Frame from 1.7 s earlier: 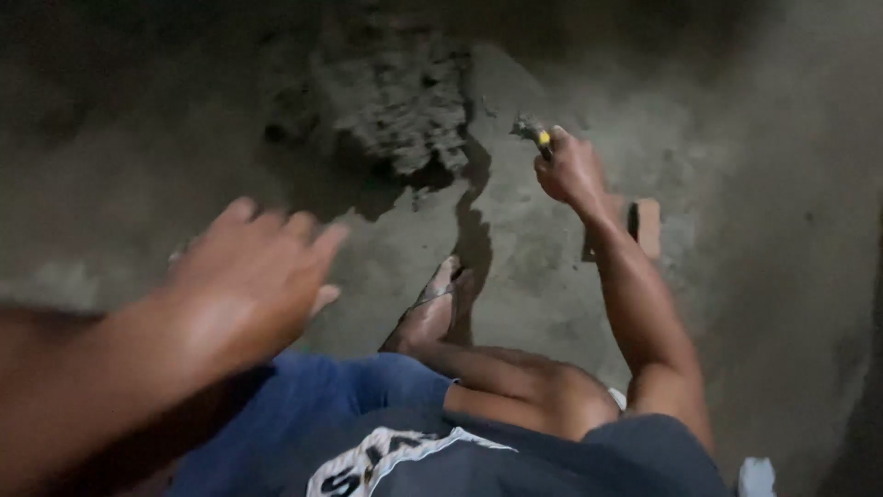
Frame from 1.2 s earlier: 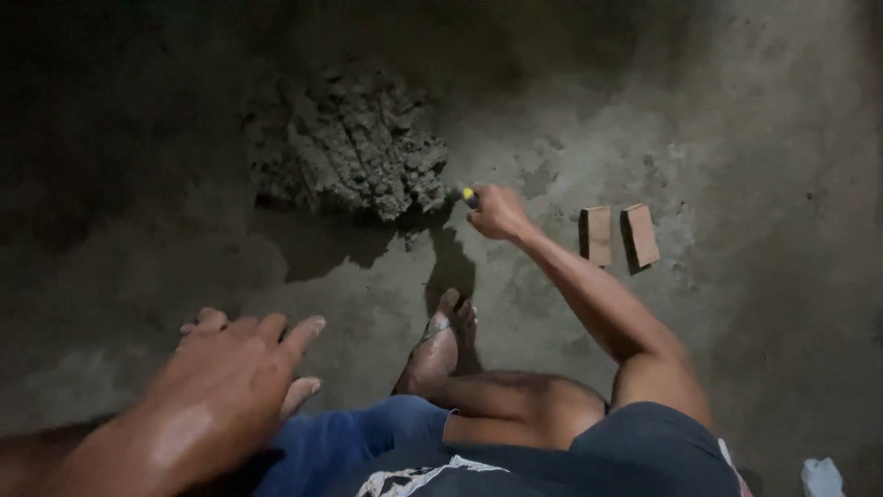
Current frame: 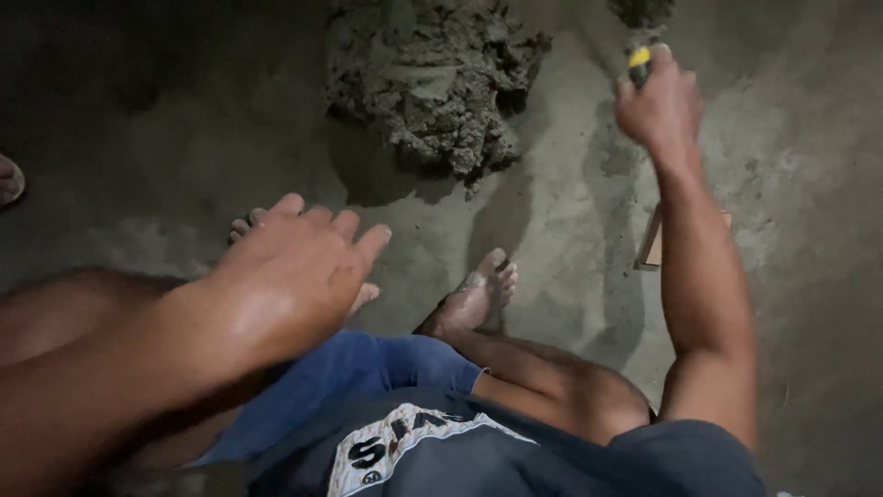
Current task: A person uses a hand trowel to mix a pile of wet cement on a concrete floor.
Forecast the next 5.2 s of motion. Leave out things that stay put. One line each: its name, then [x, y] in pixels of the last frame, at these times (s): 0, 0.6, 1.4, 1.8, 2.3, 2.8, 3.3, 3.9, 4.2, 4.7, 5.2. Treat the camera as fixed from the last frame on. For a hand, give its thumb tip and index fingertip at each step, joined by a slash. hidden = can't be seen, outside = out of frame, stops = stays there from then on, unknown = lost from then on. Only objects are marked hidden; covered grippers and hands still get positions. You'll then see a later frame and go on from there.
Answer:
hand trowel with yellow and black handle: [640, 36] [528, 110] [556, 80] [448, 129] [473, 107] [459, 267] [479, 193] [509, 89] [522, 71] [498, 120] [487, 139]
left hand: [370, 293]/[365, 253] [388, 317]/[377, 277] [384, 294]/[377, 269] [392, 286]/[391, 278] [379, 288]/[385, 279] [364, 293]/[365, 270] [459, 167]/[462, 137] [423, 294]/[412, 273] [408, 292]/[390, 275] [382, 278]/[388, 268] [371, 280]/[382, 264]
right hand: [622, 82]/[650, 58] [535, 131]/[523, 124] [557, 147]/[569, 115] [480, 160]/[478, 152] [490, 153]/[496, 131] [488, 280]/[490, 283] [461, 233]/[465, 234] [521, 150]/[539, 118] [527, 140]/[552, 122] [508, 176]/[518, 145] [512, 180]/[502, 169]

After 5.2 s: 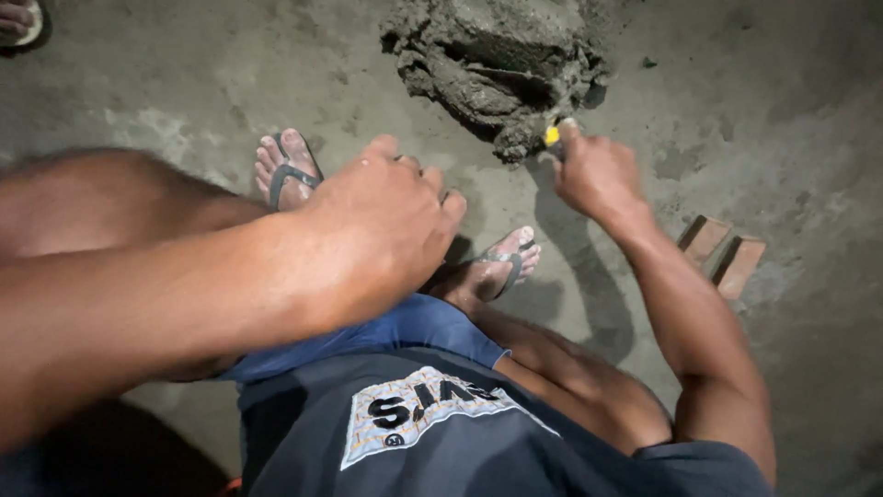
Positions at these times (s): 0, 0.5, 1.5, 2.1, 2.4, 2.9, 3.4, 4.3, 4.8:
hand trowel with yellow and black handle: [555, 110] [570, 123] [575, 161] [540, 144] [607, 152] [506, 165] [525, 126] [514, 109] [531, 98]
left hand: [422, 237]/[433, 222] [420, 236]/[431, 218] [399, 247]/[408, 223] [461, 280]/[432, 226] [422, 231]/[425, 217] [416, 244]/[420, 229] [402, 241]/[416, 221] [410, 241]/[421, 210] [409, 241]/[423, 210]
right hand: [571, 161]/[561, 147] [582, 171]/[579, 158] [602, 186]/[607, 190] [550, 182]/[561, 161] [620, 203]/[633, 204] [523, 183]/[523, 185] [530, 172]/[540, 156] [526, 162]/[521, 131] [546, 108]/[535, 155]

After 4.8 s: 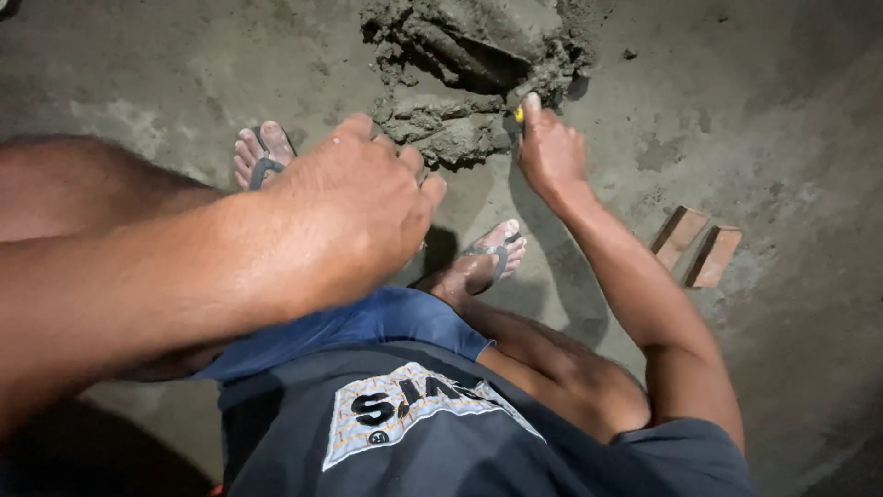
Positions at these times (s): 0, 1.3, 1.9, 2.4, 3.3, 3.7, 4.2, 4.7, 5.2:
hand trowel with yellow and black handle: [516, 88] [604, 151] [505, 130] [536, 108] [587, 148] [513, 125] [497, 139] [633, 76] [559, 116]
left hand: [395, 233]/[410, 201] [381, 224]/[396, 204] [383, 247]/[402, 211] [380, 224]/[392, 202] [368, 220]/[387, 196] [379, 241]/[397, 204] [396, 225]/[406, 198] [382, 223]/[390, 196] [393, 220]/[402, 196]
right hand: [532, 98]/[521, 147] [615, 200]/[619, 185] [518, 181]/[520, 174] [537, 149]/[538, 139] [606, 190]/[614, 160] [525, 152]/[536, 154] [509, 184]/[516, 156] [636, 129]/[648, 113] [570, 165]/[581, 133]

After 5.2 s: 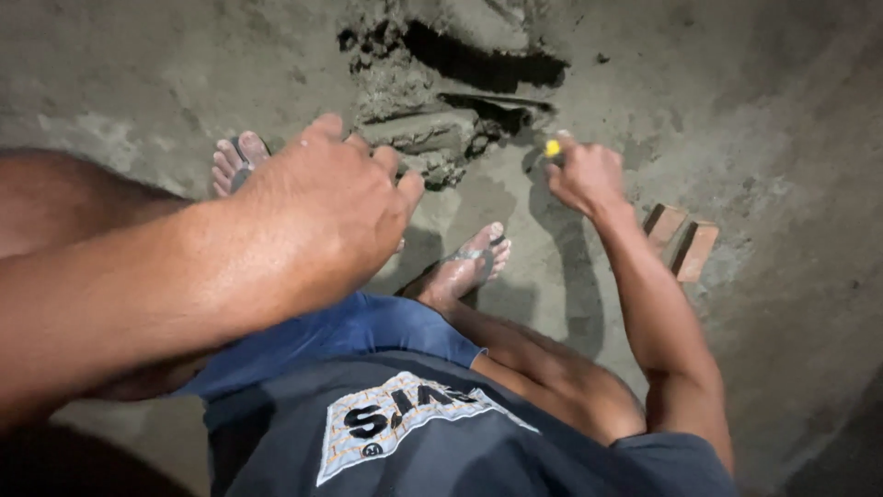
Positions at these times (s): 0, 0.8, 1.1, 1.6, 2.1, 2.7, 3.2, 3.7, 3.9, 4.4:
hand trowel with yellow and black handle: [538, 121] [485, 126] [466, 144] [535, 77] [500, 105] [480, 108] [474, 149] [578, 147] [506, 164] [468, 154]
left hand: [374, 232]/[383, 208] [374, 258]/[388, 225] [386, 237]/[394, 209] [363, 235]/[375, 201] [378, 241]/[393, 203] [349, 252]/[370, 226] [370, 234]/[386, 200] [341, 236]/[359, 198] [334, 246]/[354, 218] [355, 244]/[364, 221]
right hand: [550, 169]/[560, 137] [504, 144]/[520, 148] [480, 187]/[484, 161] [530, 127]/[546, 98] [507, 149]/[506, 129] [495, 143]/[478, 119] [492, 193]/[491, 167] [596, 200]/[592, 196] [529, 194]/[527, 195] [471, 196]/[486, 195]

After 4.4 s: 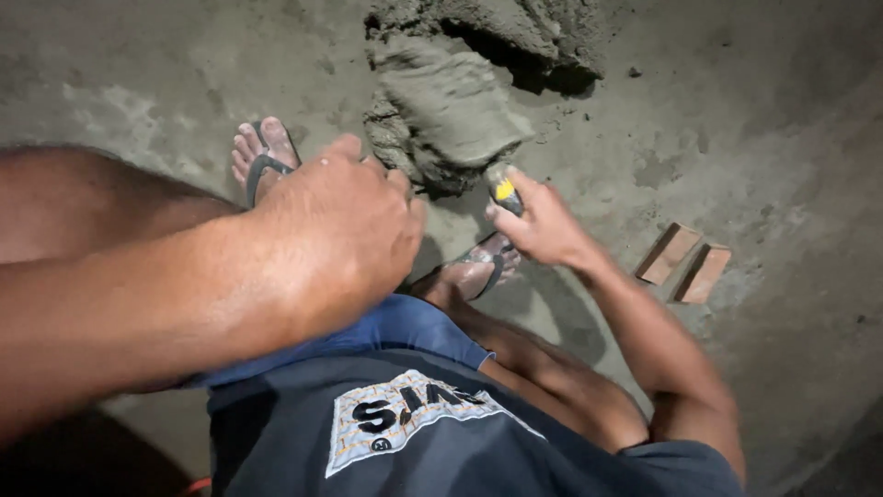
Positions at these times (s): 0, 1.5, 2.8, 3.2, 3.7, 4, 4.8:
hand trowel with yellow and black handle: [493, 166] [695, 132] [494, 135] [656, 85] [597, 111] [625, 147] [550, 145]
left hand: [381, 251]/[389, 228] [344, 223]/[371, 207] [388, 238]/[391, 220] [383, 232]/[375, 212] [401, 221]/[381, 223] [377, 209]/[359, 221] [441, 255]/[416, 251]
right hand: [492, 208]/[507, 207] [686, 174]/[701, 192] [511, 176]/[516, 152] [637, 125]/[655, 123] [596, 149]/[608, 132] [621, 181]/[633, 196] [550, 169]/[564, 159]

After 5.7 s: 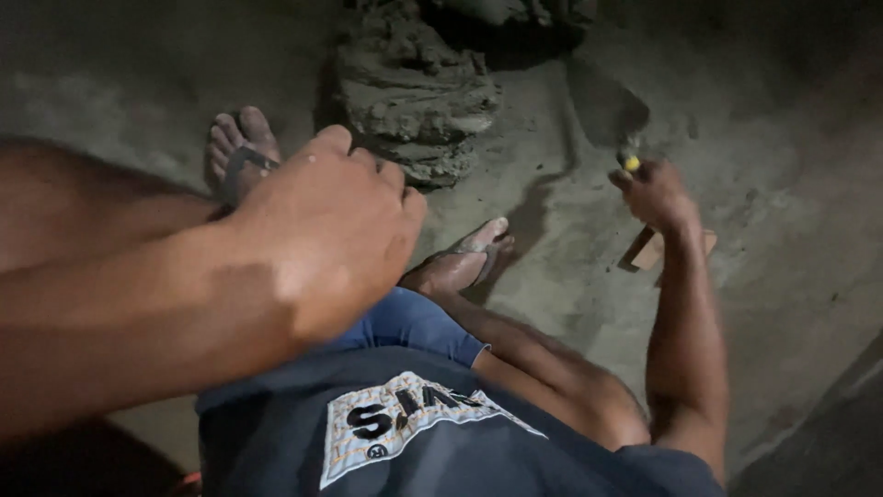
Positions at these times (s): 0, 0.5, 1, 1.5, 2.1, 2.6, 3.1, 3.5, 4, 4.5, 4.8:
hand trowel with yellow and black handle: [624, 137] [483, 145] [478, 124] [520, 44] [613, 117] [491, 80] [488, 133] [611, 39] [568, 59] [635, 123] [511, 93]
left hand: [388, 237]/[387, 231] [371, 275]/[379, 253] [384, 240]/[385, 231] [373, 243]/[381, 218] [331, 240]/[362, 213] [368, 270]/[377, 249] [383, 235]/[383, 227] [381, 234]/[376, 212] [407, 246]/[390, 217] [357, 258]/[361, 216] [384, 263]/[378, 233]
right hand: [615, 175]/[624, 189] [481, 166]/[489, 180] [487, 169]/[500, 146] [515, 98]/[528, 71] [617, 155]/[641, 153] [505, 111]/[513, 118] [522, 168]/[535, 144] [601, 88]/[619, 85] [571, 105]/[586, 105] [646, 146]/[652, 153] [529, 118]/[544, 129]

